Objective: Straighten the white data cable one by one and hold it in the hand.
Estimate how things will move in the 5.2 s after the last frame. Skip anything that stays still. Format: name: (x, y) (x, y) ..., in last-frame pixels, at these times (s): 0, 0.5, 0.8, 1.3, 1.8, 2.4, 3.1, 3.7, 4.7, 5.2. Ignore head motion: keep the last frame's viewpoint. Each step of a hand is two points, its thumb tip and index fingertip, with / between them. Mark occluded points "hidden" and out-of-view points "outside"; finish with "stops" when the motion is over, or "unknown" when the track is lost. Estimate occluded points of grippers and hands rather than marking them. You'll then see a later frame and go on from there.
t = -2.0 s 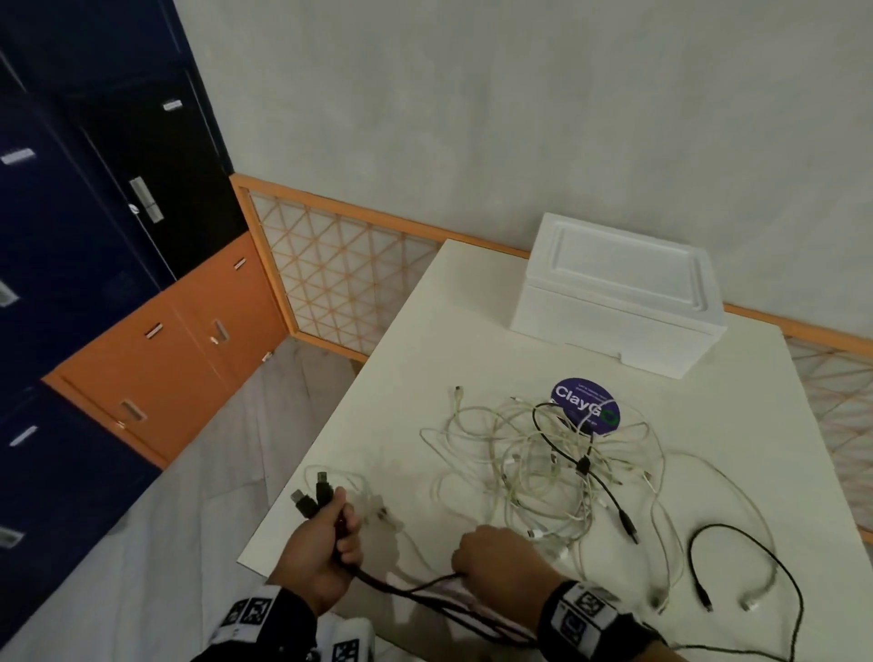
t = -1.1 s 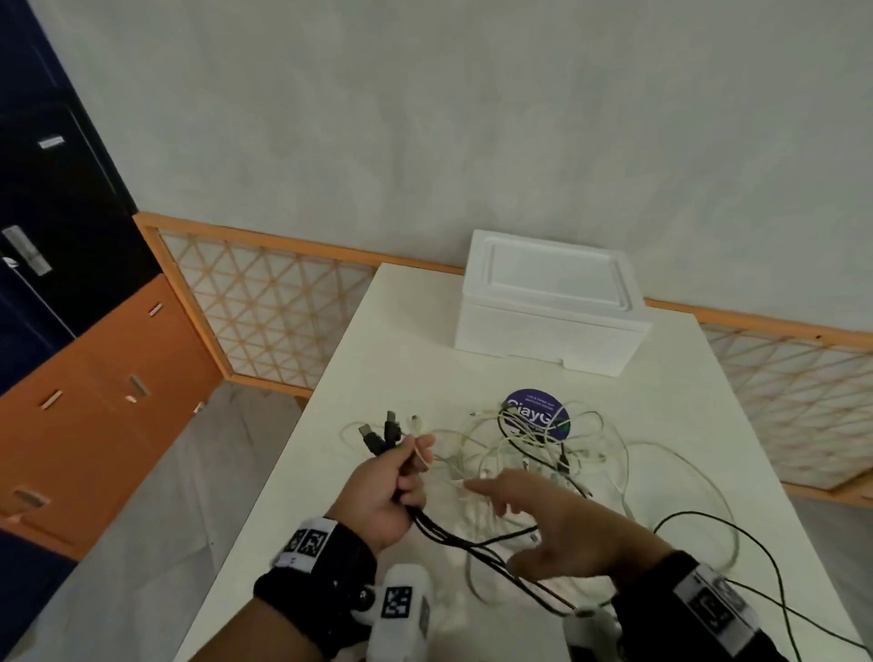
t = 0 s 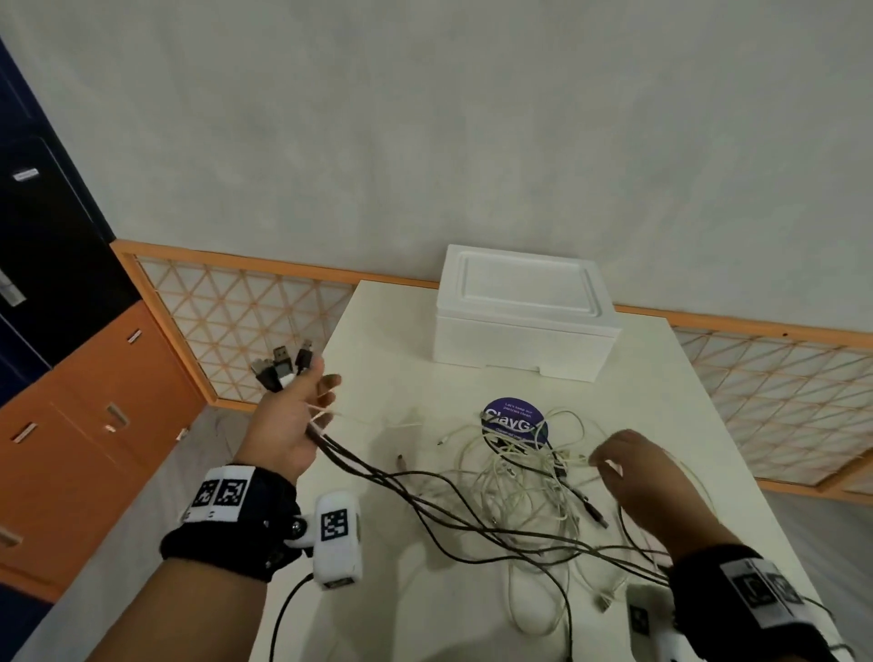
bundle of black and white data cables: (389, 482) (443, 489) (447, 466) (442, 518) (405, 513) (426, 571) (443, 467) (396, 439) (428, 481) (450, 495)
tangle of white data cables: (525, 485) (510, 473) (511, 482) (511, 483) (524, 489) (530, 499) (508, 495) stops
left hand: (323, 357)/(329, 370) (485, 387)/(488, 375) (470, 350)/(466, 349) (496, 437)/(496, 430) (408, 398)/(400, 422) (471, 482)/(456, 493) (425, 353)/(431, 415) (350, 341)/(343, 357) (460, 435)/(466, 448) (488, 412)/(477, 441)
right hand: (602, 472)/(587, 469) (505, 344)/(495, 337) (460, 409)/(477, 369) (509, 311)/(498, 315) (686, 309)/(664, 310) (747, 355)/(715, 361) (437, 503)/(437, 490) (475, 498)/(477, 418) (427, 423)/(416, 337) (428, 404)/(455, 306)

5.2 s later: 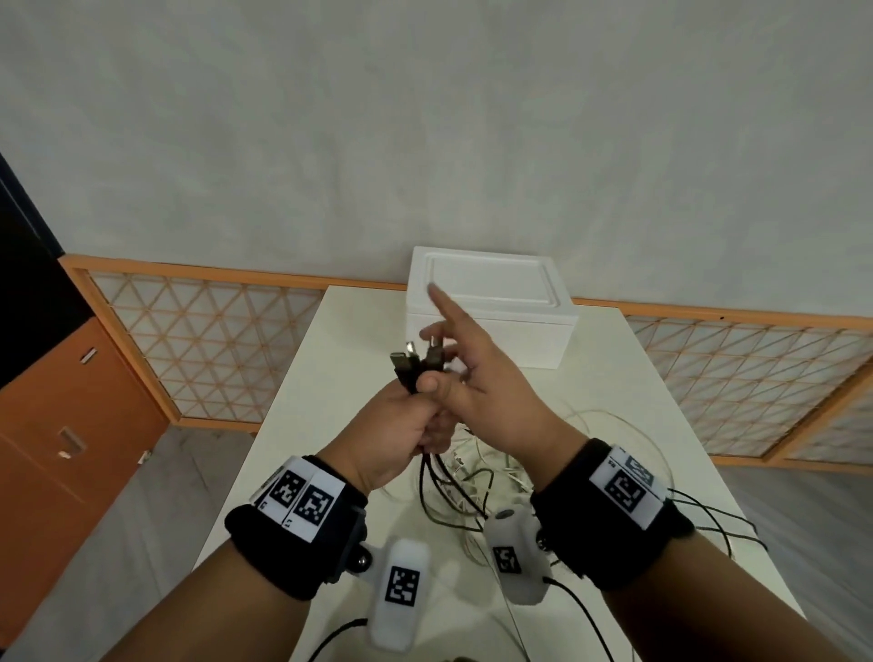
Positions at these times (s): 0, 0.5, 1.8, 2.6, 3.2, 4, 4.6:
bundle of black and white data cables: (430, 457) (394, 439) (554, 567) (454, 597) (446, 571) (474, 550) (415, 579)
tangle of white data cables: (488, 485) (488, 485) (488, 485) (483, 475) (500, 482) (523, 481) (528, 475)
left hand: (460, 383)/(451, 407) (297, 336)/(290, 371) (518, 559)/(484, 572) (438, 474)/(448, 507) (378, 445)/(379, 467) (471, 416)/(483, 432) (396, 466)/(377, 480)
right hand: (405, 375)/(425, 288) (510, 453)/(531, 473) (656, 551)/(692, 583) (505, 475)/(511, 496) (598, 470)/(611, 481) (580, 458)/(597, 472) (597, 375)/(592, 376)

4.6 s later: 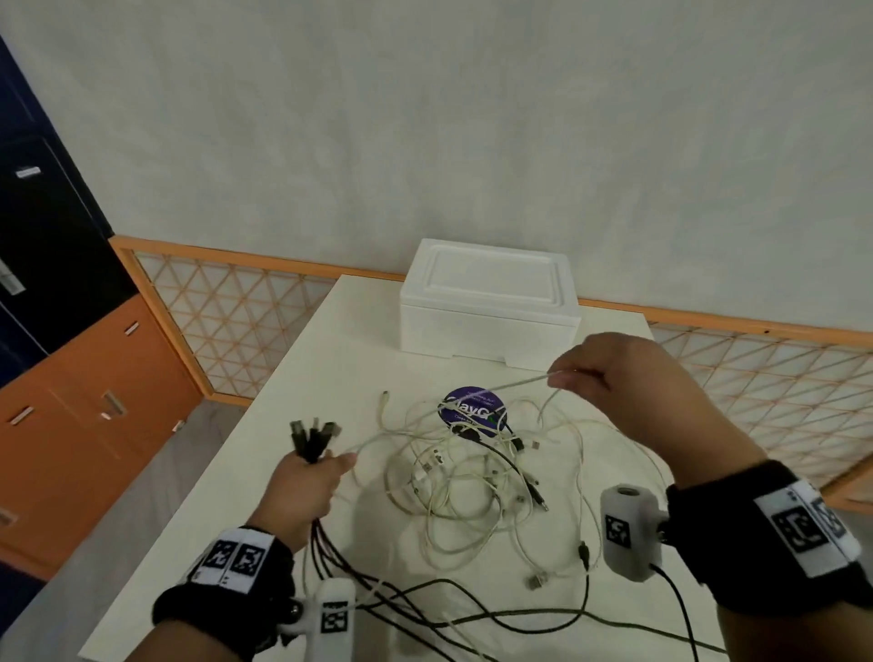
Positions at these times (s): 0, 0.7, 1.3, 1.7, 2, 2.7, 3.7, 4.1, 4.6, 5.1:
bundle of black and white data cables: (348, 571) (346, 542) (415, 476) (406, 509) (429, 496) (435, 571) (379, 538) (401, 491) (401, 481) (370, 439)
tangle of white data cables: (471, 478) (468, 463) (468, 463) (468, 463) (468, 463) (468, 463) (450, 446) (428, 448) (433, 455) (442, 478)
left hand: (350, 455)/(323, 466) (332, 411)/(337, 426) (357, 362)/(357, 402) (265, 413)/(264, 444) (211, 409)/(214, 432) (337, 498)/(344, 502) (372, 455)/(367, 465) (421, 411)/(423, 407) (423, 419)/(424, 406) (331, 348)/(340, 362)
right hand: (550, 378)/(547, 378) (666, 443)/(661, 434) (425, 506)/(458, 523) (541, 554)/(582, 553) (647, 549)/(679, 556) (614, 499)/(602, 459) (423, 476)/(421, 473) (428, 380)/(422, 376) (414, 395)/(413, 389) (429, 424)/(432, 435)

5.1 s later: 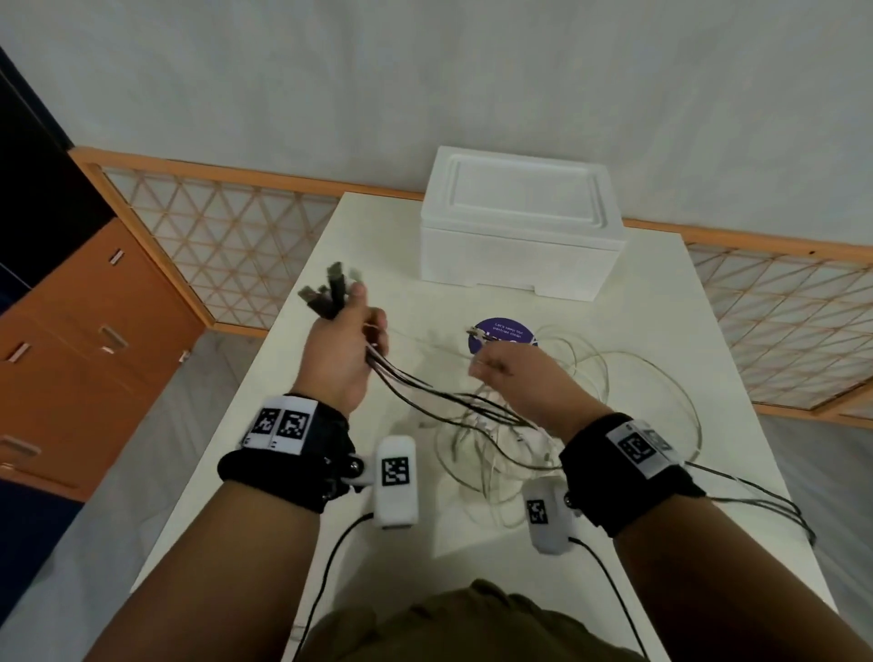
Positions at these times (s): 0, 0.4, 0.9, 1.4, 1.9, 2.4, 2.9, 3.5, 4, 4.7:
bundle of black and white data cables: (409, 385) (426, 431) (430, 445) (437, 442) (458, 435) (427, 470) (452, 458) (402, 420) (463, 454) (470, 525)
tangle of white data cables: (498, 430) (479, 418) (492, 421) (491, 424) (524, 415) (509, 419) (519, 428) stops
left hand: (358, 284)/(370, 300) (439, 329)/(430, 326) (450, 354)/(460, 349) (455, 345)/(459, 326) (458, 316)/(460, 317) (423, 367)/(413, 373) (443, 345)/(420, 370) (233, 340)/(238, 377) (276, 385)/(266, 414) (357, 433)/(361, 453)
right hand: (472, 367)/(475, 379) (456, 298)/(453, 304) (468, 286)/(477, 288) (470, 343)/(459, 350) (458, 376)/(460, 399) (564, 335)/(555, 355) (471, 446)/(472, 367) (560, 436)/(599, 452) (731, 461)/(782, 477) (660, 460)/(646, 444)

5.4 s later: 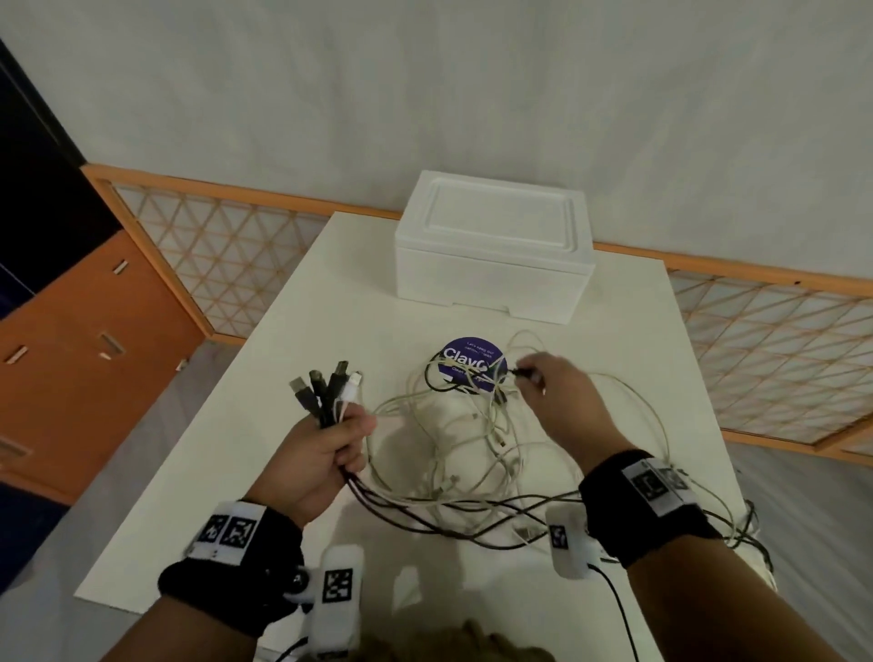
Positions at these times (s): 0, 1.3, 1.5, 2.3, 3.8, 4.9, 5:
bundle of black and white data cables: (402, 513) (400, 473) (404, 470) (421, 475) (435, 482) (423, 482) (423, 483)
tangle of white data cables: (457, 444) (457, 444) (457, 444) (457, 444) (457, 444) (489, 444) (489, 443)
short black cable: (477, 379) (469, 395) (501, 419) (545, 525) hidden hidden hidden
left hand: (371, 423)/(357, 424) (375, 347)/(350, 375) (367, 351)/(350, 370) (307, 370)/(305, 416) (440, 374)/(423, 399) (391, 356)/(386, 380) (381, 356)/(383, 388)
right hand: (520, 377)/(517, 370) (540, 353)/(531, 346) (585, 454)/(597, 459) (540, 482)/(525, 471) (456, 471)/(452, 442) (614, 362)/(607, 367) (620, 435)/(620, 433)

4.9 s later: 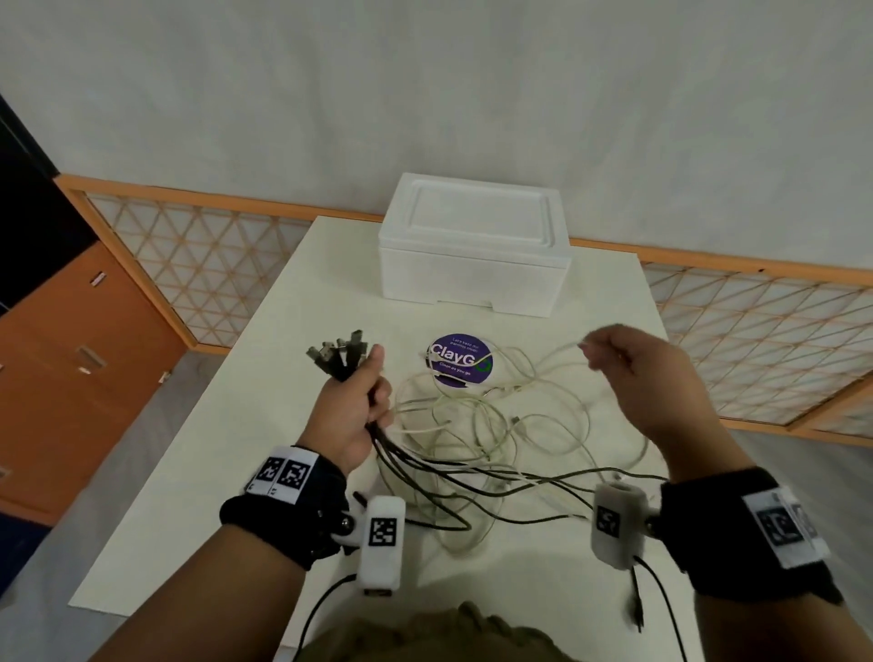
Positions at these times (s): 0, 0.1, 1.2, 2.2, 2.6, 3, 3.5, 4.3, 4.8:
bundle of black and white data cables: (416, 468) (416, 469) (409, 540) (411, 441) (392, 498) (406, 486) (374, 511) (428, 514) (459, 476)
tangle of white data cables: (477, 430) (478, 430) (459, 443) (463, 428) (465, 428) (474, 457) (484, 441) (491, 432) (509, 441)
left hand: (380, 349)/(376, 372) (371, 349)/(374, 380) (344, 462)/(324, 471) (331, 352)/(333, 367) (305, 400)/(278, 423) (437, 403)/(432, 414) (302, 409)/(264, 425) (449, 419)/(449, 416) (440, 339)/(419, 388)
right hand: (591, 344)/(584, 350) (600, 415)/(600, 413) (548, 456)/(545, 439) (526, 401)/(528, 409) (558, 345)/(555, 346) (449, 388)/(460, 390) (575, 365)/(572, 376) (577, 264)/(556, 276) (493, 447)/(518, 361)

